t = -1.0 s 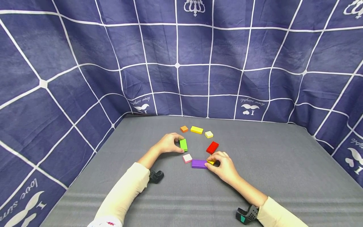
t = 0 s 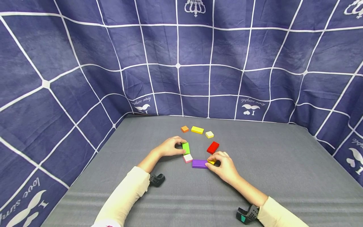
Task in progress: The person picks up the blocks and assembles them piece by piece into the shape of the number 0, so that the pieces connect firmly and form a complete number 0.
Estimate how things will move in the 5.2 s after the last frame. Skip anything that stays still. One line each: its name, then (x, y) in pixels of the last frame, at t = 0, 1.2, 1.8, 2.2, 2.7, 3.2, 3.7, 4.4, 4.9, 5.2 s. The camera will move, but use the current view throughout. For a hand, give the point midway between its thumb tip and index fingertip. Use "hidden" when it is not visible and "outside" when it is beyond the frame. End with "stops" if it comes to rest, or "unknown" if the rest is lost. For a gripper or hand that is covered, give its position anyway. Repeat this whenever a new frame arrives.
left hand: (184, 149) (186, 156) stops
right hand: (206, 165) (206, 165) (208, 162) (215, 150) (212, 149) (213, 149) (214, 151) (213, 152) (213, 150) (212, 153)

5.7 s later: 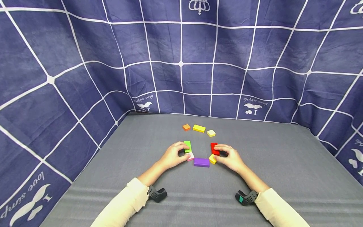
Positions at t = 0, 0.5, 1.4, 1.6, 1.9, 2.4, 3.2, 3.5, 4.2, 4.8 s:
small orange square block: (187, 127) (187, 127) (187, 127) (187, 127) (187, 127) (187, 126) (188, 129) (191, 133) (192, 137) (191, 138)
left hand: (187, 155) (187, 155) (185, 139) (185, 131) (183, 126) (185, 128) (186, 130) (189, 134) (189, 138) (188, 139)

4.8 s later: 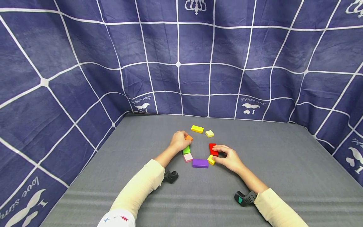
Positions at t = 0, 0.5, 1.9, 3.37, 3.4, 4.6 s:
right hand: (211, 156) (211, 156) (214, 144) (208, 134) (208, 134) (208, 138)

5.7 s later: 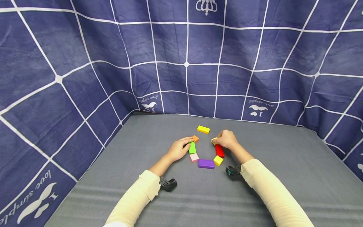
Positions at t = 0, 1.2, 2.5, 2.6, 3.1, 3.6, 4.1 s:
long yellow rectangular block: (204, 129) (204, 129) (205, 130) (205, 130) (206, 131) (206, 135) (206, 138)

